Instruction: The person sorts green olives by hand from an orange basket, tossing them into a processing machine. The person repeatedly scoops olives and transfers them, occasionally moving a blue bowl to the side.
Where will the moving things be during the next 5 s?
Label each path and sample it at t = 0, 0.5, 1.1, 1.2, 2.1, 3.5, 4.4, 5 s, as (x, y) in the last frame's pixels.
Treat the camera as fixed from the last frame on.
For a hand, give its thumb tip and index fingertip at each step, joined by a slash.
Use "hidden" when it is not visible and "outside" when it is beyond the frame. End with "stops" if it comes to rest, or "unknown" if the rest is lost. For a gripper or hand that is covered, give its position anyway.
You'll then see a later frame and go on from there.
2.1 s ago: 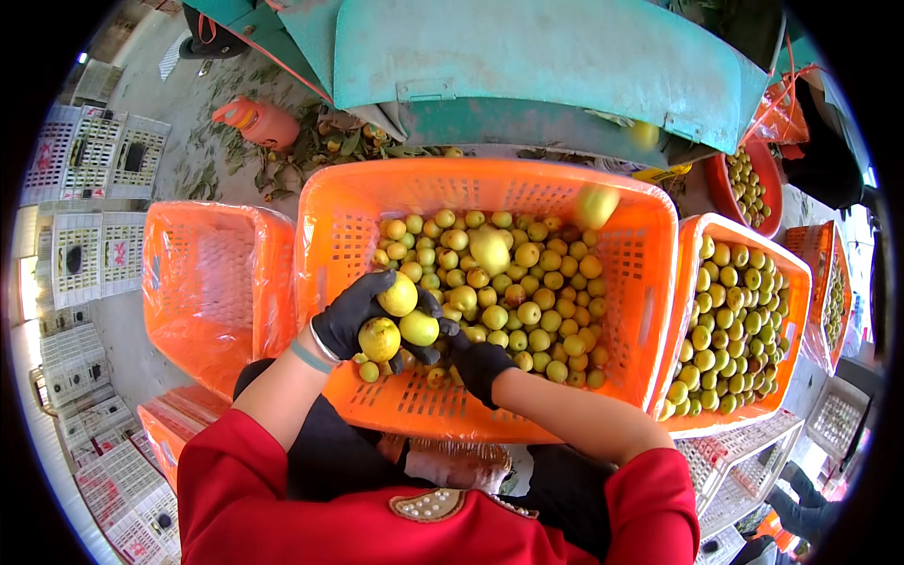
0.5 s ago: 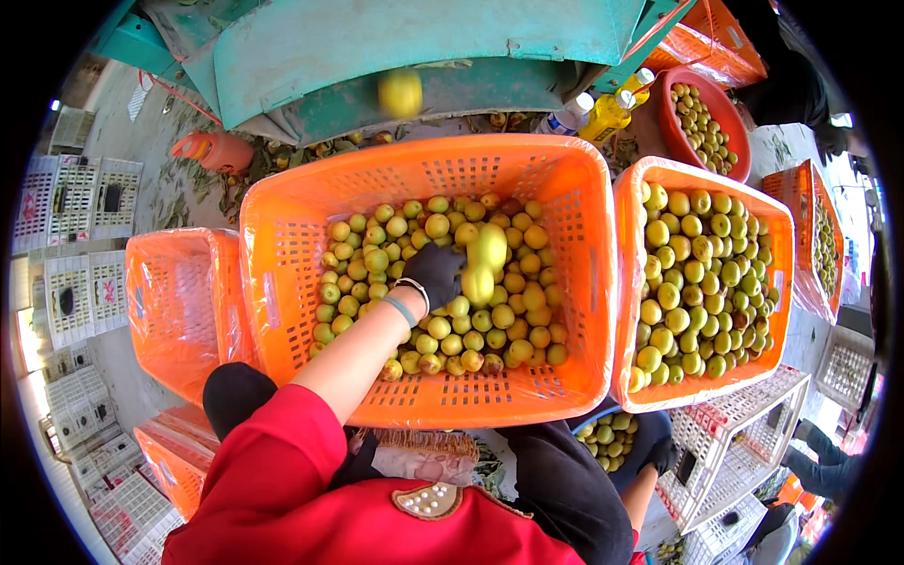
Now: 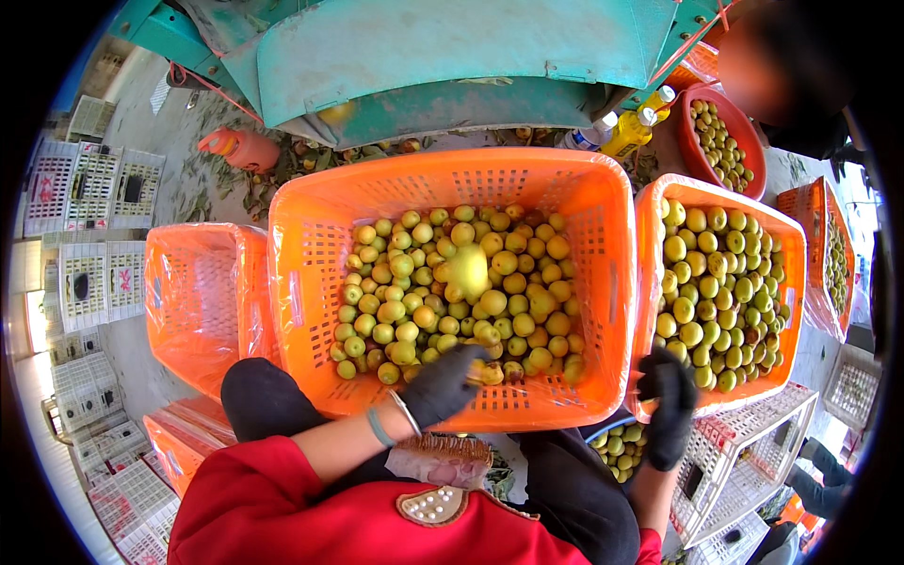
handful of green olives: hidden hidden hidden hidden (389, 333) (436, 387) (677, 456) hidden
handful of green olives: hidden hidden hidden hidden (540, 344) (516, 368) (699, 461) hidden
left hand: (482, 392)/(485, 353) (529, 286)/(538, 260) (437, 372)/(452, 350) (425, 381)/(438, 361) (398, 346)/(398, 327) (467, 377)/(477, 374) (677, 467)/(683, 445) (441, 305)/(440, 289)
right hand: (657, 377)/(662, 356) (756, 465)/(751, 462) (571, 228)/(558, 206) (490, 238)/(480, 219) (527, 355)/(539, 329) (503, 388)/(508, 360) (710, 457)/(695, 435) (716, 412)/(717, 413)

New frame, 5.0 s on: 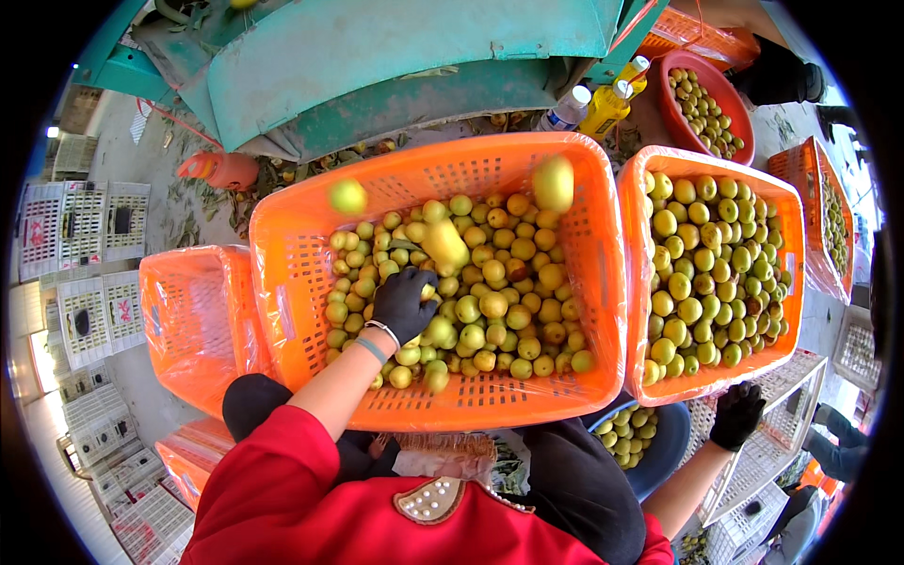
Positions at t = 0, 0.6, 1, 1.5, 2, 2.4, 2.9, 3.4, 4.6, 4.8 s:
handful of yellow-red olives: hidden (357, 353) (368, 370) (397, 374) (369, 319) (386, 355) (401, 391) (347, 341) hidden hidden
green olive: hidden hidden hidden hidden hidden hidden (551, 315) (432, 353) hidden hidden
left hand: (432, 303)/(428, 287) (371, 361)/(360, 339) (380, 377)/(369, 351) (409, 389)/(402, 365) (382, 334)/(378, 308) (397, 375)/(398, 348) (410, 406)/(416, 382) (332, 306)/(356, 326) (547, 367)/(557, 354) (506, 354)/(512, 339)
right hand: (723, 387)/(725, 388) (495, 348)/(476, 318) (504, 363)/(491, 333) (515, 311)/(513, 305) (481, 403)/(477, 392) (559, 312)/(552, 284) (539, 327)/(544, 304) (443, 372)/(426, 346) (649, 438)/(658, 440) (697, 426)/(704, 430)

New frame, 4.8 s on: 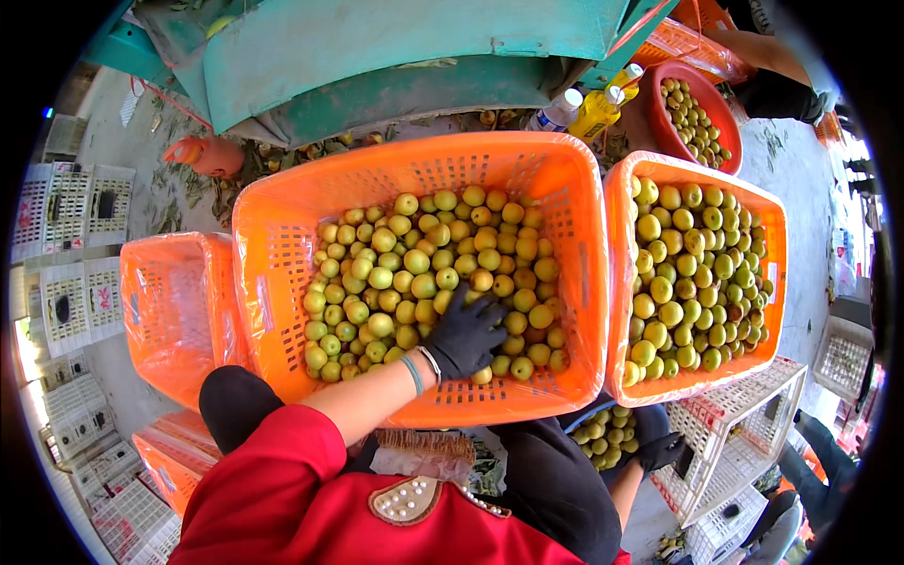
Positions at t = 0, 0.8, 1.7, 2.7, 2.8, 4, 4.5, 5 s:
handful of green olives: hidden hidden hidden (339, 263) (342, 261) (258, 285) (261, 272) (270, 273)
left hand: (487, 352)/(494, 337) (332, 353)/(333, 302) (291, 288)/(296, 276) (362, 274)/(346, 263) (359, 266)/(343, 258) (234, 251)/(264, 261) (244, 239)/(266, 249) (256, 239)/(278, 257)
right hand: (676, 431)/(682, 435) (516, 367)/(508, 308) (461, 294)/(453, 272) (474, 358)/(480, 345) (475, 358)/(481, 345) (470, 398)/(491, 383) (357, 320)/(357, 316) (392, 372)/(381, 366)

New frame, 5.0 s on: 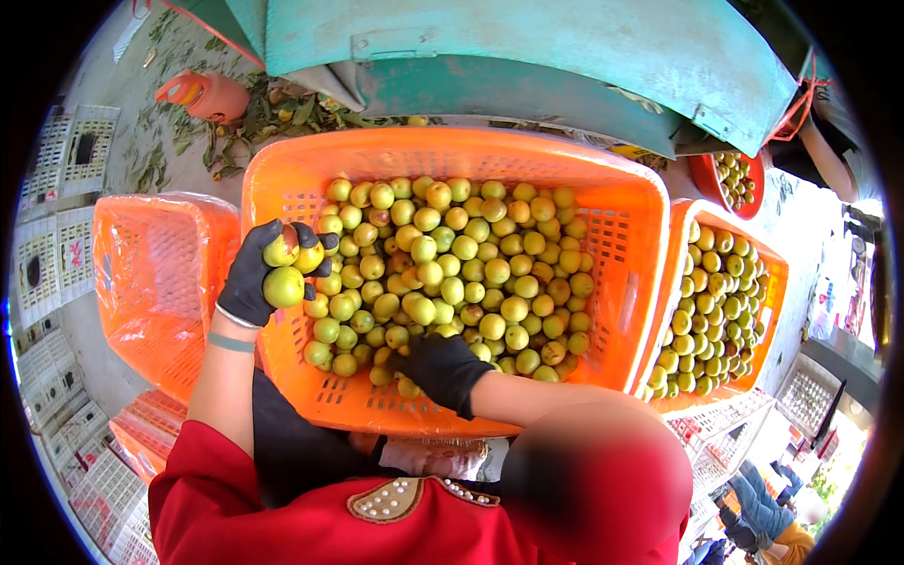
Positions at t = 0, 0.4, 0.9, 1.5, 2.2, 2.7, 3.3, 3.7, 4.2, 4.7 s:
handful of green olives: (290, 263) (300, 271) (315, 286) (624, 454) hidden hidden hidden hidden hidden hidden
handful of yellow-green olives: hidden hidden hidden hidden hidden hidden hidden hidden (396, 316) (321, 301)
left hand: (273, 218)/(300, 242) (292, 225)/(309, 252) (317, 246)/(338, 271) (634, 466)/(642, 452) (377, 376)/(391, 363) (393, 307)/(391, 283) (364, 355)/(368, 334) (375, 288)/(377, 281) (407, 337)/(400, 306) (311, 258)/(333, 291)
right hand: (414, 373)/(399, 363) (497, 339)/(496, 313) (485, 356)/(489, 326) (621, 429)/(617, 426) (722, 367)/(742, 359) (527, 390)/(563, 326) (533, 272)/(541, 242) (530, 301)/(534, 268) (525, 308)/(521, 296) (536, 332)/(538, 307)

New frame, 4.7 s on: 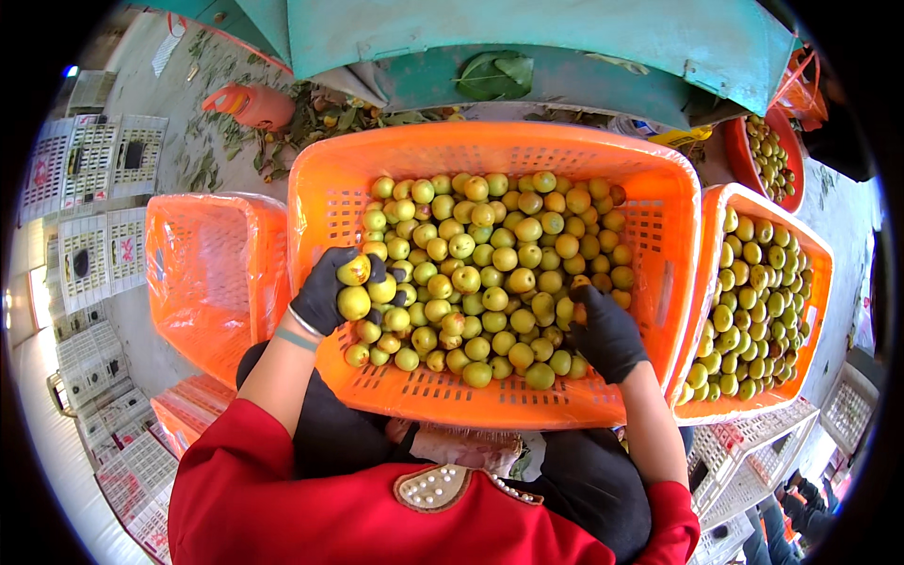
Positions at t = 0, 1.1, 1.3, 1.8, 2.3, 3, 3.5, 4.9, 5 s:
handful of yellow-green olives: (362, 287) (573, 377) (712, 525) hidden hidden hidden hidden hidden hidden
yellow-green olive: (579, 311) (572, 357) (570, 366) hidden hidden hidden hidden hidden hidden
left hand: (353, 246)/(373, 278) (612, 396)/(622, 369) (742, 525)/(748, 522) (666, 466)/(670, 447) (433, 393)/(422, 366) (458, 307)/(448, 276) (406, 279)/(403, 257) (609, 253)/(618, 240) (606, 257)/(608, 250)
right hand: (575, 326)/(577, 301) (563, 391)/(560, 368) (556, 385)/(553, 361) (679, 432)/(672, 420) (746, 425)/(750, 411) (497, 372)/(511, 305) (557, 325)/(554, 305) (762, 440)/(770, 454) (757, 387)/(779, 392)

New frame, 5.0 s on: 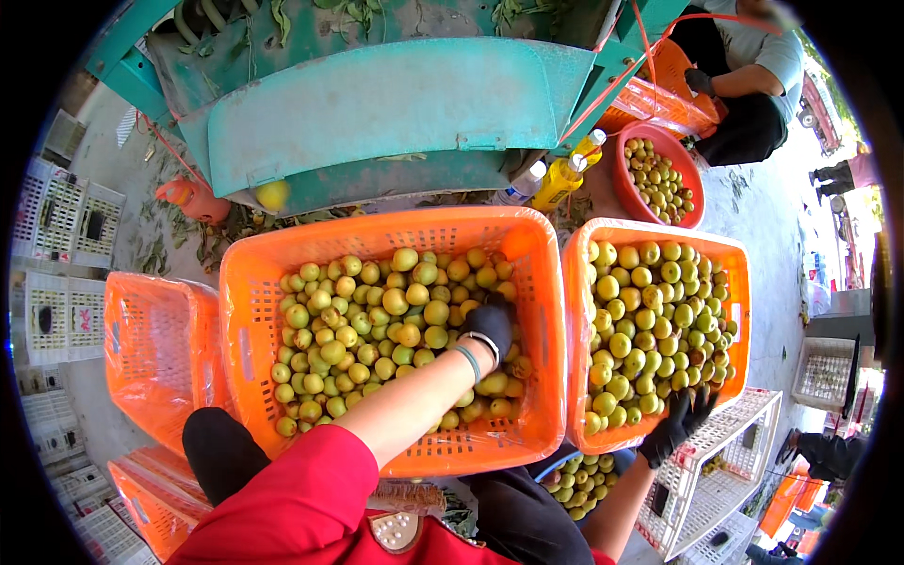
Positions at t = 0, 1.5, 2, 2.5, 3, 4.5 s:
pair of green olives: hidden hidden (477, 353) (476, 402) (534, 445) hidden
left hand: (498, 317)/(501, 311) (355, 394)/(358, 371) (361, 395)/(344, 381) (370, 411)/(372, 390) (504, 434)/(511, 393) (369, 542)/(369, 503)
right hand: (685, 395)/(714, 391) (497, 341)/(495, 326) (475, 368)/(469, 344) (481, 369)/(450, 398) (547, 436)/(506, 415) (677, 534)/(682, 517)

